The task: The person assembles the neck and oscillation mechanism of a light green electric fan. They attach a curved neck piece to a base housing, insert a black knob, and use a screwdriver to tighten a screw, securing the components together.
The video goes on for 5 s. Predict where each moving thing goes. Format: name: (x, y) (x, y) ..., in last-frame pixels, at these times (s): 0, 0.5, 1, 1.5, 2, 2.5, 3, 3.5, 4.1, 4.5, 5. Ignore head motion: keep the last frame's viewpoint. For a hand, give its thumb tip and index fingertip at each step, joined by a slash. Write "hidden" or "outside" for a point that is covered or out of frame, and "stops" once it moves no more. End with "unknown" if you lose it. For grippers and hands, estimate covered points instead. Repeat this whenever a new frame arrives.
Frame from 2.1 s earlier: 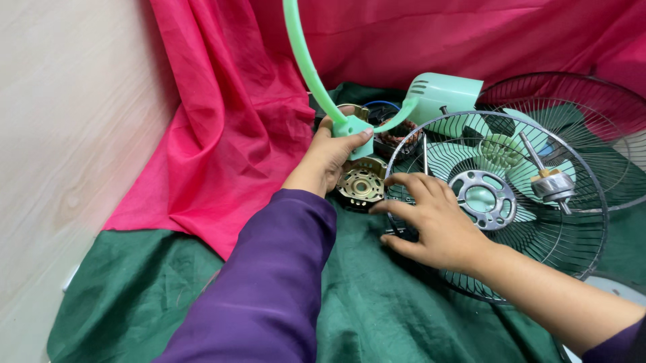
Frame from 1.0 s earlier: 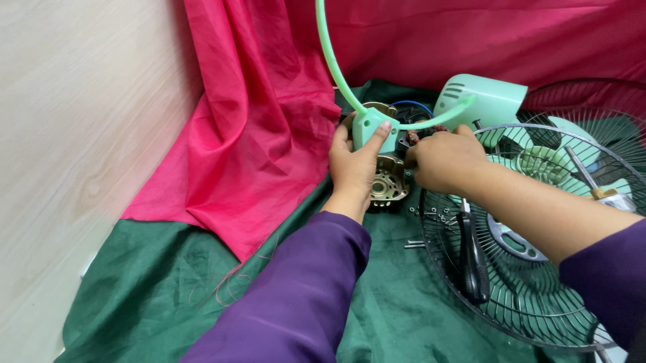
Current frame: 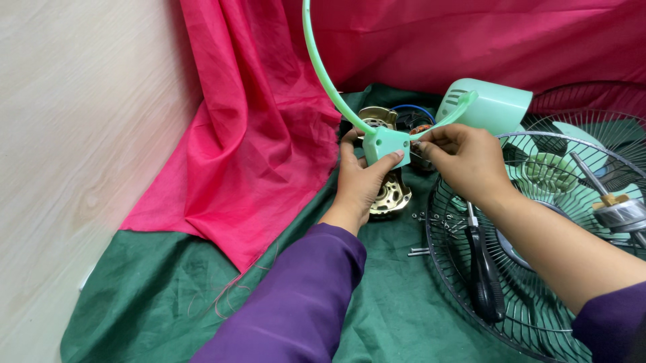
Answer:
light green curved fan neck with base block: (386, 139) (390, 140) (391, 138) (396, 137) (396, 141) (384, 140) (380, 150) stops
black-handled screwdriver: (477, 247) (477, 247) (477, 247) (477, 247) (477, 247) (477, 247) (521, 214) (558, 215) (510, 164) (513, 157) (512, 155)
left hand: (399, 154)/(366, 130) (404, 156)/(367, 130) (409, 152)/(371, 126) (404, 143)/(391, 126) (397, 144)/(402, 146) (367, 142)/(393, 140) (361, 153)/(396, 147) (362, 157)/(393, 148) (359, 155)/(386, 151) stops
right hand: (424, 146)/(425, 140) (420, 148)/(421, 143) (424, 143)/(419, 141) (510, 162)/(514, 151) (552, 204)/(573, 164) (462, 253)/(489, 220) (504, 192)/(493, 181) (523, 215)/(520, 188) (491, 179)/(485, 139) (497, 169)/(484, 134) (498, 170)/(494, 133)

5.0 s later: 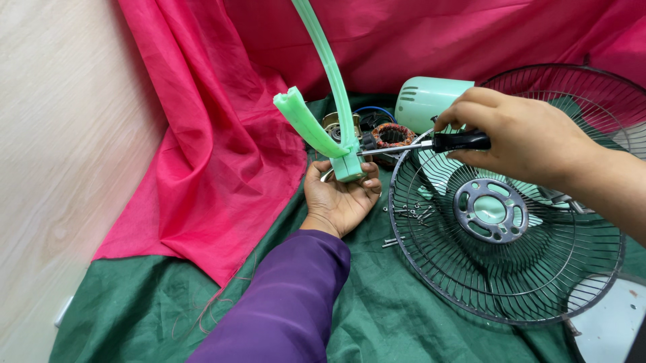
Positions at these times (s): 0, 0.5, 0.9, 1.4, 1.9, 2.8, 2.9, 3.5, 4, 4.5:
light green curved fan neck with base block: (345, 156) (345, 158) (345, 158) (346, 159) (346, 160) (336, 138) (338, 140) (343, 148) (337, 149) (338, 150)
black-handled screwdriver: (446, 142) (438, 135) (440, 143) (440, 139) (438, 139) (433, 132) (433, 132) (436, 148) (431, 166) (430, 164)
left hand: (329, 159)/(352, 154) (330, 159)/(351, 154) (329, 161)/(351, 155) (331, 162)/(351, 155) (330, 164)/(351, 157) (321, 141)/(339, 135) (323, 143)/(338, 137) (329, 143)/(351, 147) (323, 145)/(344, 145) (324, 146)/(345, 146)
right hand: (452, 159)/(443, 125) (445, 154)/(438, 125) (439, 159)/(441, 130) (440, 157)/(447, 126) (438, 158)/(443, 122) (439, 150)/(430, 118) (443, 148)/(435, 117) (433, 163)/(440, 135) (422, 181)/(433, 149) (422, 180)/(431, 151)

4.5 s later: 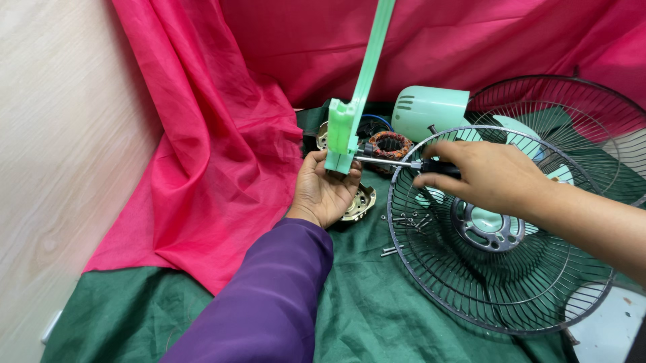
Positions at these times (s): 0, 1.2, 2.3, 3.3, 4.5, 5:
black-handled screwdriver: (433, 167) (431, 165) (429, 176) (422, 187) stops
right hand: (424, 183)/(433, 155) (425, 179)/(435, 156) (419, 192)/(419, 158) (406, 205)/(422, 184) (405, 207)/(416, 175) (411, 193)/(425, 191)

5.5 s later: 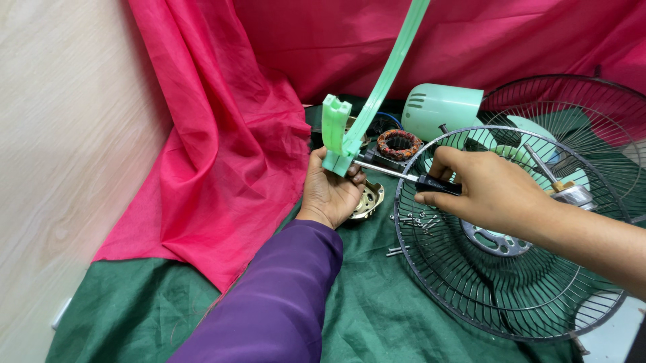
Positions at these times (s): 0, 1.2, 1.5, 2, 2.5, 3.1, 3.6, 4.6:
light green curved fan neck with base block: (340, 154) (330, 159) (319, 157) (326, 152) (333, 149) (337, 147) (329, 140) (313, 138)
black-handled screwdriver: (431, 184) (424, 197) (414, 193) (423, 211) (428, 195) (432, 188) (425, 177) (411, 176)
left hand: (328, 145)/(343, 148) (313, 149)/(341, 148) (302, 145)/(325, 151) (310, 140)/(331, 145) (319, 135)/(336, 143) (323, 130)/(341, 137) (315, 126)/(333, 133) (299, 125)/(318, 132)
right hand: (418, 201)/(440, 178) (405, 210)/(422, 187) (402, 204)/(416, 189) (404, 195)/(409, 215) (408, 199)/(424, 204) (421, 210)/(428, 163) (410, 186)/(416, 169) (408, 190)/(405, 168)

